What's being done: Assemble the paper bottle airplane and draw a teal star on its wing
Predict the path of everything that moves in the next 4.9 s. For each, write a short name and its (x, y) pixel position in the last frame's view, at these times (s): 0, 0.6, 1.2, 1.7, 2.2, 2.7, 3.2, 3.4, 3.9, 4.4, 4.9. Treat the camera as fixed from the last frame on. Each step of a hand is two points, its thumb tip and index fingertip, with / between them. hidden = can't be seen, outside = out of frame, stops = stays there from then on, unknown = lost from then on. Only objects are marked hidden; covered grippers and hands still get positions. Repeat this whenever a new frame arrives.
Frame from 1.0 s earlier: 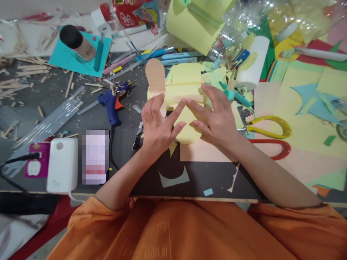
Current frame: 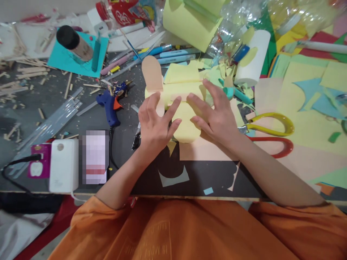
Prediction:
left hand: (181, 123)/(178, 98) (181, 124)/(177, 98) (185, 129)/(191, 103) (186, 133)/(190, 104) (188, 133)/(188, 100) (181, 128)/(182, 98) (184, 126)/(181, 98) (185, 128)/(177, 96) (191, 136)/(189, 100) (188, 131)/(182, 97) (189, 126)/(184, 100)
right hand: (191, 119)/(184, 96) (195, 117)/(184, 95) (194, 116)/(185, 99) (198, 113)/(195, 95) (202, 113)/(190, 98) (194, 118)/(189, 95) (193, 117)/(184, 98) (201, 112)/(190, 93) (191, 124)/(186, 97) (195, 119)/(189, 94) (192, 117)/(184, 96)

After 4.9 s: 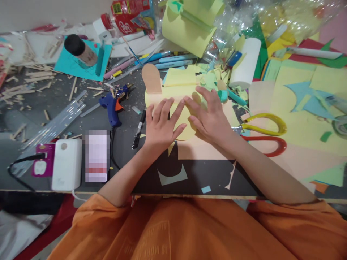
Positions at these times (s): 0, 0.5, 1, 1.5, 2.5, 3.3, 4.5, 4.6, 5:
yellow paper bottle airplane: (179, 94) (180, 94) (181, 94) (180, 93) (182, 92) (208, 58) (179, 98) (178, 97) (176, 95)
teal marker pen: (236, 98) (236, 98) (236, 98) (236, 98) (220, 86) (251, 61) (248, 119) (251, 118) (250, 84)
left hand: (186, 126)/(182, 102) (185, 125)/(178, 100) (182, 126)/(177, 101) (165, 125)/(167, 100) (175, 125)/(165, 139) (182, 139)/(183, 127) (173, 117)/(181, 117) (173, 116)/(180, 116) (171, 116)/(182, 112)
right hand: (190, 117)/(182, 98) (196, 112)/(183, 93) (207, 105)/(200, 81) (240, 92)/(236, 87) (203, 106)/(207, 86) (221, 93)/(231, 66) (220, 138)/(236, 109) (223, 137)/(240, 110) (210, 121)/(232, 77)

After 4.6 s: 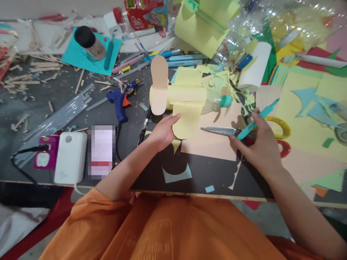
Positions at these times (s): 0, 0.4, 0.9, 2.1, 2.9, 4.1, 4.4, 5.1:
teal marker pen: (258, 120) (262, 86) (223, 82) (203, 121) (202, 122) (204, 122) (203, 122) (208, 120)
left hand: (180, 114)/(188, 114) (177, 114)/(189, 111) (179, 118)/(190, 111) (186, 134)/(190, 121) (186, 133)/(191, 120) (185, 133)/(191, 119) (186, 133)/(193, 118) (187, 133)/(194, 116)
right hand: (228, 138)/(247, 112) (218, 120)/(245, 78) (213, 101)/(208, 83) (189, 122)/(189, 120) (189, 123)/(188, 122) (190, 122)/(190, 121) (190, 122)/(189, 122) (194, 121)/(195, 120)

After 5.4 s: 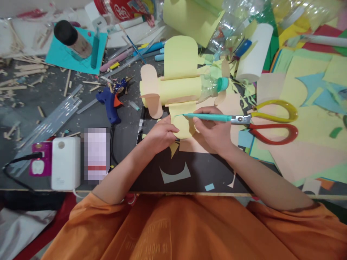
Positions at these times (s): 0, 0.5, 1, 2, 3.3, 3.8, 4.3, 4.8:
teal marker pen: (208, 117) (213, 115) (218, 114) (196, 121) (219, 124) (217, 125) (212, 131) (206, 136)
left hand: (182, 132)/(191, 111) (182, 131)/(192, 110) (182, 132)/(191, 110) (181, 133)/(187, 118) (179, 131)/(190, 111) (180, 131)/(192, 110) (180, 118)/(190, 110) (178, 116)/(188, 107)
right hand: (193, 117)/(194, 118) (197, 117)/(199, 116) (201, 116)/(202, 114) (183, 122)/(181, 120) (205, 115)/(204, 119) (203, 118)/(202, 124) (197, 125)/(196, 131) (192, 133)/(191, 139)

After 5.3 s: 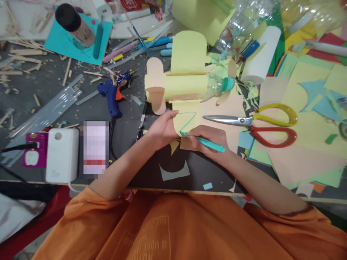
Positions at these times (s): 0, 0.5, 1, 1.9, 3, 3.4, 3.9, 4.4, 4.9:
teal marker pen: (203, 142) (214, 117) (208, 117) (206, 122) (205, 132) (206, 134) (216, 112) (210, 115) (212, 116)
left hand: (180, 111)/(193, 105) (176, 108)/(191, 103) (175, 110)/(189, 102) (178, 109)/(186, 101) (174, 112)/(188, 101) (175, 111)/(188, 101) (177, 112)/(185, 104) (176, 113)/(186, 105) (177, 112)/(188, 105)
right hand: (189, 139)/(187, 145) (209, 116)/(200, 110) (199, 118)/(197, 112) (198, 122)/(193, 119) (194, 130)/(191, 134) (196, 131)/(194, 135) (208, 110)/(203, 108) (202, 114)/(199, 111) (203, 115)/(199, 116)

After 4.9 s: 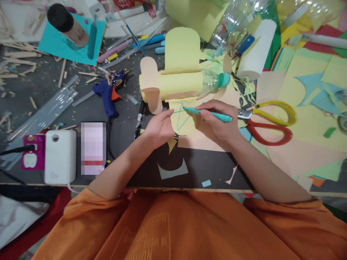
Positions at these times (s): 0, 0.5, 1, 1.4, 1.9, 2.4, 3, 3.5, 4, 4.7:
yellow paper bottle airplane: (181, 85) (182, 84) (179, 84) (180, 91) stops
teal marker pen: (208, 113) (211, 116) (217, 114) (214, 115) (212, 114) (208, 115) (212, 117) (218, 113) (198, 118) (196, 120)
left hand: (174, 110)/(185, 104) (174, 110)/(187, 104) (173, 114)/(175, 107) (167, 118)/(162, 130) (170, 117)/(169, 114) (172, 129)/(170, 114) (172, 128)/(170, 114) (171, 131)/(170, 114) (175, 130)/(170, 111) (174, 130)/(170, 112)
right hand: (199, 112)/(195, 113) (202, 113)/(199, 120) (211, 107)/(200, 113) (205, 108)/(196, 114) (200, 107)/(195, 114) (192, 113)/(192, 118) (196, 120)/(194, 127) (202, 112)/(203, 120) (188, 117)/(184, 118) (188, 119)/(184, 122)

